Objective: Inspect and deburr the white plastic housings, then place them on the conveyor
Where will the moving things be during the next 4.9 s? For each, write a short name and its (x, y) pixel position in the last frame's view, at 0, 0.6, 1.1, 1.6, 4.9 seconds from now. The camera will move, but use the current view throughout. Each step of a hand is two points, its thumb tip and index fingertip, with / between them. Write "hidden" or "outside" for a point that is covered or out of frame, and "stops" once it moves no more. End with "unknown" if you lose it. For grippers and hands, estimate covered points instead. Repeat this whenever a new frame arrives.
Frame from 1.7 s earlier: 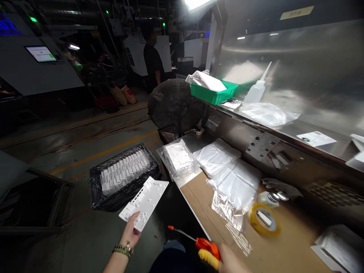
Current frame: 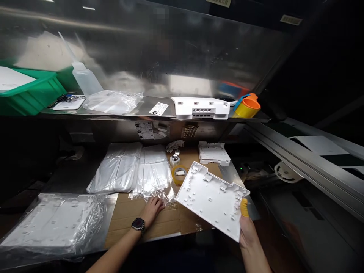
white plastic housing: (212, 200) (213, 209) (166, 232) (181, 210) (232, 186)
left hand: (166, 205)/(164, 203) (165, 197)/(164, 194) (169, 195)/(169, 193) (169, 196)/(169, 195) (201, 164)/(192, 153)
right hand: (242, 199)/(224, 193) (237, 211)/(227, 207) (186, 206)/(184, 207) (203, 204)/(196, 201) (295, 176)/(285, 166)

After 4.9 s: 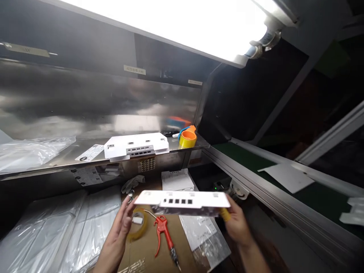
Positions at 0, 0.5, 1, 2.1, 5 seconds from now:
white plastic housing: (182, 201) outside outside outside outside
small white cloth: (137, 220) (137, 220) (137, 220) (131, 222) (88, 256)
right hand: (218, 206)/(214, 195) (159, 250)/(157, 237) (146, 253)/(142, 242) (127, 219)/(129, 215) (86, 266)/(73, 269)

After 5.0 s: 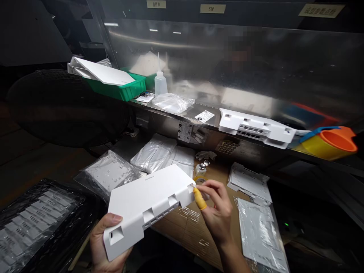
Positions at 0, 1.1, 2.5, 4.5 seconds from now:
white plastic housing: (149, 205) (152, 194) (151, 190) (179, 195)
small white cloth: (194, 187) (167, 197) (144, 214) (233, 187)
left hand: (123, 215)/(124, 192) (131, 209)/(133, 186) (140, 200)/(148, 190) (165, 209)/(166, 201)
right hand: (200, 194)/(196, 190) (168, 202)/(165, 197) (149, 221)/(144, 217) (231, 192)/(235, 185)

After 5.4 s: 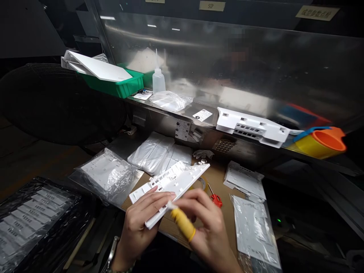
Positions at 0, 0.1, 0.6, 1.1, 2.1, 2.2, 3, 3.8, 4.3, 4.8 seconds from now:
white plastic housing: (169, 188) (169, 188) (167, 179) (168, 178) (161, 180) (155, 181) (160, 200) (167, 193) (162, 198) (160, 208)
small white cloth: (171, 206) (169, 237) (196, 188) (176, 212) (208, 186) (215, 184) (208, 170) (179, 184) (186, 182) (200, 182)
left hand: (166, 208)/(178, 197) (166, 210)/(178, 198) (155, 193)/(131, 165) (147, 177)/(161, 166) (133, 179)/(148, 161) (124, 180)/(136, 163) (133, 195)/(140, 173) (171, 201)/(168, 179) (168, 206)/(168, 183) (143, 201)/(140, 191)
right hand: (176, 217)/(171, 209) (173, 238)/(171, 232) (198, 191)/(195, 185) (176, 222)/(173, 202) (209, 195)/(204, 182) (220, 193)/(215, 180) (221, 177)/(213, 170) (186, 190)/(182, 183) (190, 187)/(187, 182) (200, 178)/(202, 178)

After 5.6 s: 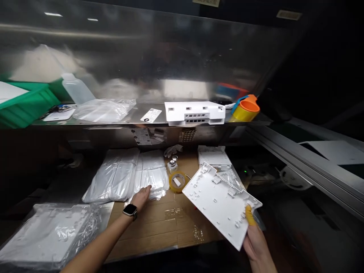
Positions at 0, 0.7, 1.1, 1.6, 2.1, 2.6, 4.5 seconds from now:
white plastic housing: (221, 203) (189, 210) (182, 211) (168, 203) (155, 203) (161, 195) (90, 234)
clear plastic bag: (151, 174) (151, 177) (150, 179) (149, 180) (148, 180) (145, 181) (67, 245)
left hand: (154, 193)/(153, 188) (152, 193)/(151, 188) (150, 185)/(150, 182) (152, 184)/(152, 181) (152, 185)/(151, 182) (146, 176)/(149, 165) (96, 267)/(105, 244)
right hand: (246, 205)/(237, 200) (205, 212)/(203, 206) (192, 215)/(194, 207) (177, 211)/(179, 206) (156, 209)/(158, 205) (168, 206)/(170, 204) (115, 214)/(117, 197)

